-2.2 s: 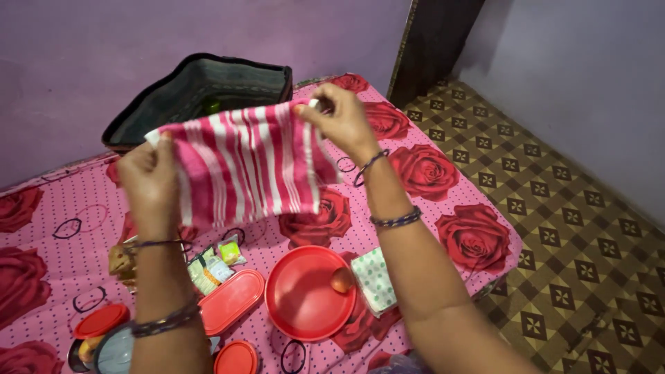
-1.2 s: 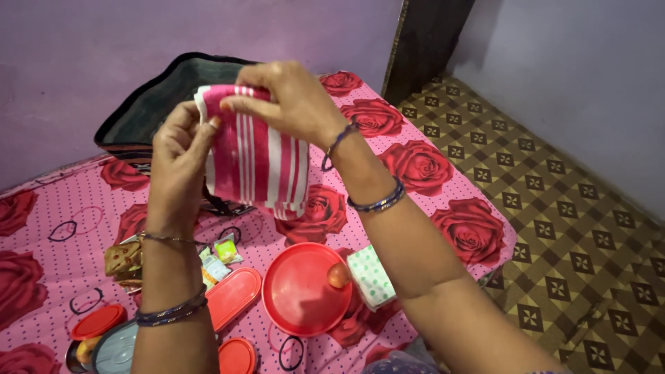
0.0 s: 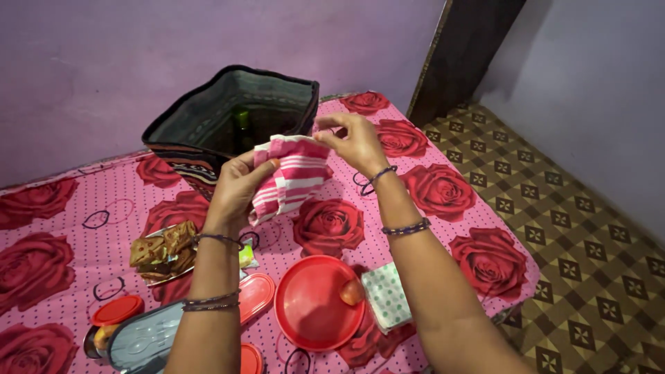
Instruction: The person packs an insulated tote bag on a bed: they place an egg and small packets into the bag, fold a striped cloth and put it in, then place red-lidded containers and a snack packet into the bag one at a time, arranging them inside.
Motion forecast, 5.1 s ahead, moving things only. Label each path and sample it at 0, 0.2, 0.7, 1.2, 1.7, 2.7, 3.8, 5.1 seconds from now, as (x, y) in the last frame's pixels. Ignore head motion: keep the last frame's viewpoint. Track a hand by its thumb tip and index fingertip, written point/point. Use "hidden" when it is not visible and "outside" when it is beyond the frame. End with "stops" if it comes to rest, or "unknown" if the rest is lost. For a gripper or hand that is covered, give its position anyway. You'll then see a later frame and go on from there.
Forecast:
pink and white striped cloth: (291, 175) (289, 188) (278, 174) (278, 178) (283, 152) (280, 165) (241, 162) (244, 144)
left hand: (276, 162)/(283, 152) (279, 166)/(287, 155) (253, 141)/(243, 147) (250, 132)/(253, 121) (239, 160)/(243, 155) (255, 115)/(239, 98) (197, 92)/(202, 99) (187, 91)/(191, 82)
right hand: (318, 135)/(318, 120) (292, 155)/(283, 140) (293, 148)/(286, 138) (262, 127)/(262, 119) (274, 103)/(277, 91) (246, 109)/(243, 90) (251, 149)/(267, 150) (273, 167)/(262, 143)

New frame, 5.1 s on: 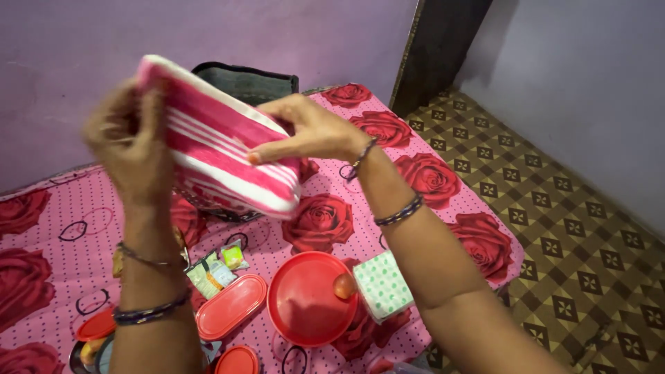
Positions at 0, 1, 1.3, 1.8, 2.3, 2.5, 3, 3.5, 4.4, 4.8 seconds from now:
pink and white striped cloth: (221, 140) (295, 161) (297, 150) (292, 157) (274, 145) (258, 149) (243, 152) (219, 146) (228, 145) (242, 127)
left hand: (156, 86)/(161, 76) (260, 185)/(255, 155) (258, 197)/(269, 180) (261, 186)/(278, 194) (216, 176)/(222, 170) (170, 163)/(173, 157) (148, 152)/(149, 150) (119, 126)/(120, 122) (166, 141)/(140, 95) (229, 140)/(197, 75)
right hand: (254, 164)/(240, 139) (283, 103)/(273, 105) (297, 76)/(286, 77) (292, 71)/(281, 71) (283, 65)/(276, 66) (292, 71)/(287, 65) (299, 77)/(295, 63) (301, 80)/(296, 64) (309, 59)/(305, 62) (244, 75)/(256, 71)

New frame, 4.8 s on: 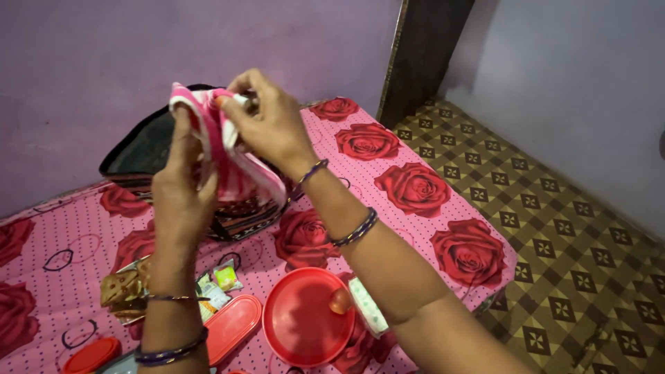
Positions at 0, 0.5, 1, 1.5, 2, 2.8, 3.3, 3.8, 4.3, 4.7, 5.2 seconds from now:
pink and white striped cloth: (223, 151) (235, 163) (243, 187) (239, 201) (255, 231) (197, 176) (207, 183) (202, 187) (194, 185) (219, 190) (234, 197)
left hand: (211, 163)/(175, 104) (209, 172)/(166, 132) (199, 186)/(197, 158) (223, 188)/(227, 175) (229, 228)/(245, 231) (140, 153)/(143, 138) (138, 161)/(148, 160) (136, 162)/(144, 159) (124, 162)/(134, 161) (138, 175)/(125, 156) (192, 212)/(182, 199)
right hand: (221, 100)/(234, 95) (224, 102)/(216, 100) (233, 102)/(230, 100) (235, 105)/(228, 107) (247, 128)/(229, 118) (290, 117)/(254, 161) (266, 133)/(258, 125) (267, 149)/(261, 152) (260, 159)/(254, 152) (271, 126)/(269, 115) (244, 160)/(243, 140)

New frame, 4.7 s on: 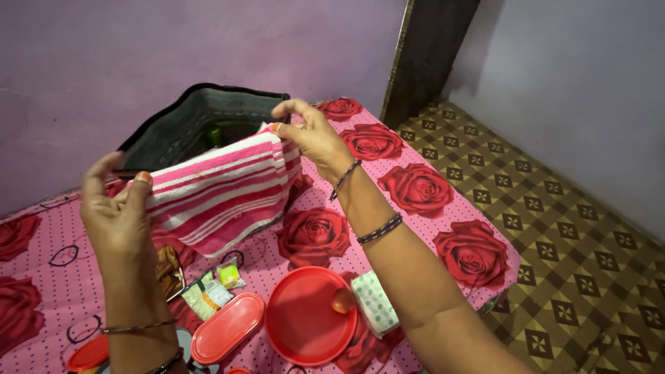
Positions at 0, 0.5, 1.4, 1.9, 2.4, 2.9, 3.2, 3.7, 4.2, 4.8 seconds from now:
pink and white striped cloth: (223, 190) (238, 197) (211, 190) (252, 220) (190, 170) (173, 113) (174, 115) (202, 133) (220, 175) hidden
left hand: (143, 175)/(131, 157) (196, 212)/(186, 199) (194, 167)/(214, 180) (223, 215)/(235, 196) (167, 180)/(166, 158) (144, 110)/(91, 76) (145, 111)/(122, 85) (181, 129)/(161, 118) (198, 137)/(181, 132) (234, 157)/(230, 148)
right hand: (274, 127)/(272, 116) (248, 160)/(247, 141) (224, 198)/(225, 179) (220, 240)/(178, 163) (241, 138)/(238, 102) (198, 101)/(191, 66) (192, 101)/(179, 73) (219, 125)/(207, 106) (232, 131)/(232, 115) (244, 160)/(236, 152)

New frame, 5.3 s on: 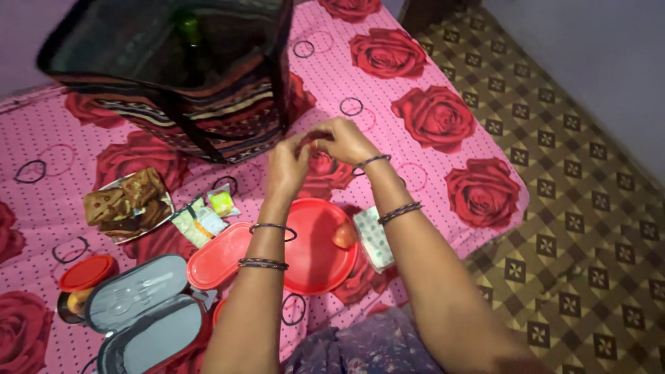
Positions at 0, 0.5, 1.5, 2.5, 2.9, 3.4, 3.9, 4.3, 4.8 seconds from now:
red-yellow apple: (345, 235) (345, 235) (335, 230) (305, 164) (276, 137) (229, 121) (149, 24) (160, 13) (187, 66)
left hand: (307, 145)/(310, 131) (322, 198)/(331, 183) (328, 230)/(330, 233) (296, 167)/(292, 161) (261, 144)/(255, 129) (222, 134)/(210, 111) (141, 24)/(125, 5) outside/(162, 16) (166, 47)/(174, 66)
right hand: (316, 146)/(307, 136) (329, 196)/(329, 192) (332, 234)/(335, 226) (299, 182)/(308, 150) (272, 162)/(285, 120) (235, 152)/(234, 101) (169, 61)/(164, 3) (178, 41)/outside (199, 80)/(188, 53)

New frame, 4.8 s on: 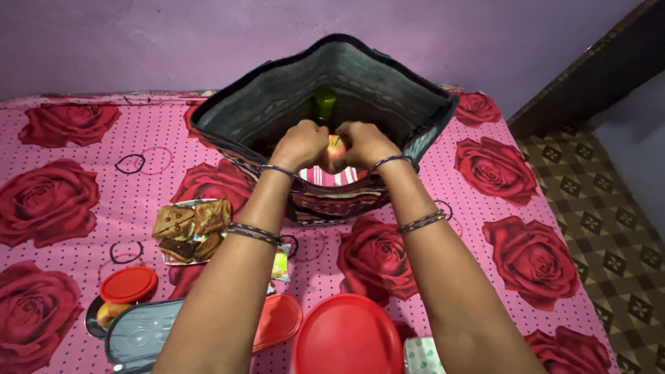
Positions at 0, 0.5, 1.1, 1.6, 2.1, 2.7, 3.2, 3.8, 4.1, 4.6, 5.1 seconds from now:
red-yellow apple: (332, 151) (309, 139) (284, 170) hidden hidden hidden hidden hidden hidden hidden hidden
round red plate: (348, 344) (348, 344) (348, 344) (348, 344) (348, 344) (348, 344) (348, 344) (348, 344) (342, 362) (326, 363) (344, 354)
left hand: (322, 128)/(317, 142) (298, 116)/(289, 124) (267, 96)/(260, 107) (294, 110)/(293, 121) (337, 179)/(334, 166) (377, 289)/(377, 281) (377, 308)/(376, 306) (367, 321)/(366, 309) (358, 316)/(357, 296) (338, 313)/(335, 301) (355, 299)/(355, 293)
right hand: (338, 167)/(338, 138) (312, 152)/(312, 131) (299, 128)/(304, 107) (300, 140)/(301, 119) (336, 198)/(336, 182) (374, 294)/(372, 281) (376, 313)/(373, 307) (369, 325)/(366, 322) (362, 315)/(360, 303) (364, 314)/(363, 307) (378, 295)/(376, 289)

